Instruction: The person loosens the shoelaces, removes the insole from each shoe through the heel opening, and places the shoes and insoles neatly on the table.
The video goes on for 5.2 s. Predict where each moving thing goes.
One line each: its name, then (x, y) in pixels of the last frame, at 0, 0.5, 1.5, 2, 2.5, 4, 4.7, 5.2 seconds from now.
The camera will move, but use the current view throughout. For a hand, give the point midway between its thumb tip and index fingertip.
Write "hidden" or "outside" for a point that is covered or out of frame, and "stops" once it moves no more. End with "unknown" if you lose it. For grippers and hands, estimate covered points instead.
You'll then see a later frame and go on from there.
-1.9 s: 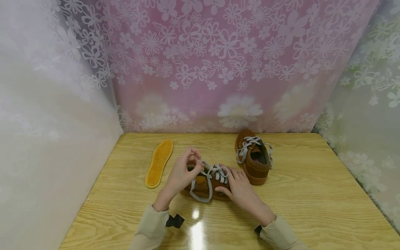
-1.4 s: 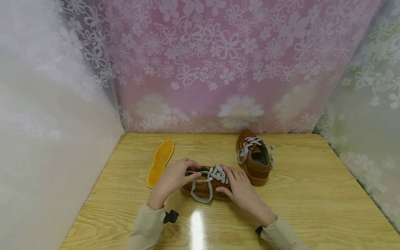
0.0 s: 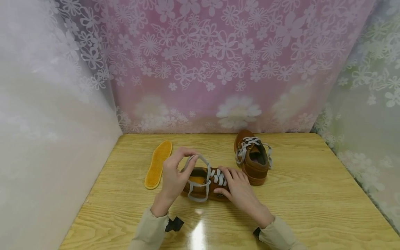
left hand: (203, 155) (182, 148) (209, 165) (221, 178) (213, 174) (218, 157) (213, 156) (216, 161)

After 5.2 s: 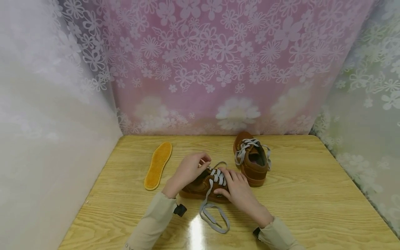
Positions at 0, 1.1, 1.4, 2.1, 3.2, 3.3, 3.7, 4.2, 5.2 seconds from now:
yellow insole: hidden hidden hidden hidden (199, 180) (198, 179) (196, 178) (195, 175) (189, 173)
left hand: (215, 162) (206, 172) (207, 172) (205, 177) (204, 179) (204, 179) (203, 176) (209, 170) (197, 167)

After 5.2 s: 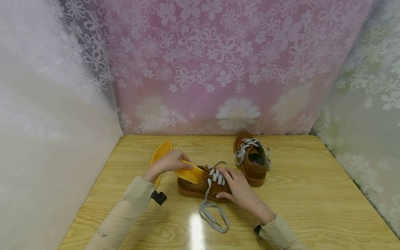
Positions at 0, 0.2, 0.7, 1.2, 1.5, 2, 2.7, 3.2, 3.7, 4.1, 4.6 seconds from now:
yellow insole: (189, 172) (185, 170) (178, 164) (168, 144) (170, 143) (178, 157) (178, 158) (174, 163) (175, 164) stops
yellow insole: (159, 158) (159, 158) (159, 158) (159, 158) (159, 158) (159, 158) (159, 158) (154, 165) stops
left hand: (197, 167) (188, 163) (174, 153) (162, 137) (165, 141) (175, 163) (184, 171) (180, 174) (184, 170) (200, 157) (217, 167)

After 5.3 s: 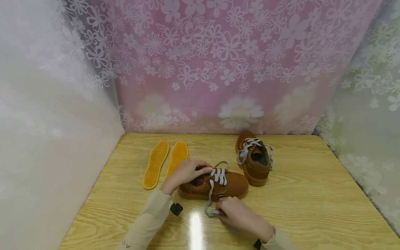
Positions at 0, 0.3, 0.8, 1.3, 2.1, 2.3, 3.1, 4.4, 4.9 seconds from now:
brown shoe with gray laces: (213, 183) (211, 187) (209, 189) (216, 191) (217, 191) (217, 191) (216, 189) (216, 189) (222, 187)
left hand: (217, 169) (213, 171) (209, 173) (214, 184) (208, 176) (208, 178) (207, 178) (210, 181) (216, 178)
right hand: (223, 214) (233, 205) (233, 197) (239, 183) (238, 183) (238, 184) (236, 180) (229, 181) (235, 173)

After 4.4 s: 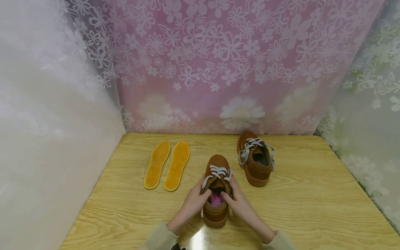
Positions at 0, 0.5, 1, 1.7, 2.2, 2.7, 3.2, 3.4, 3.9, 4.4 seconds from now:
brown shoe with gray laces: (217, 190) (223, 187) (238, 170) (290, 165) (302, 181) (297, 181) (290, 163) (285, 159) (281, 158) (280, 158)
left hand: (211, 181) (217, 178) (233, 163) (285, 162) (300, 174) (296, 176) (290, 173) (288, 174) (287, 176) (289, 188)
right hand: (230, 181) (236, 174) (253, 158) (310, 155) (321, 171) (319, 172) (306, 157) (301, 152) (292, 151) (299, 146)

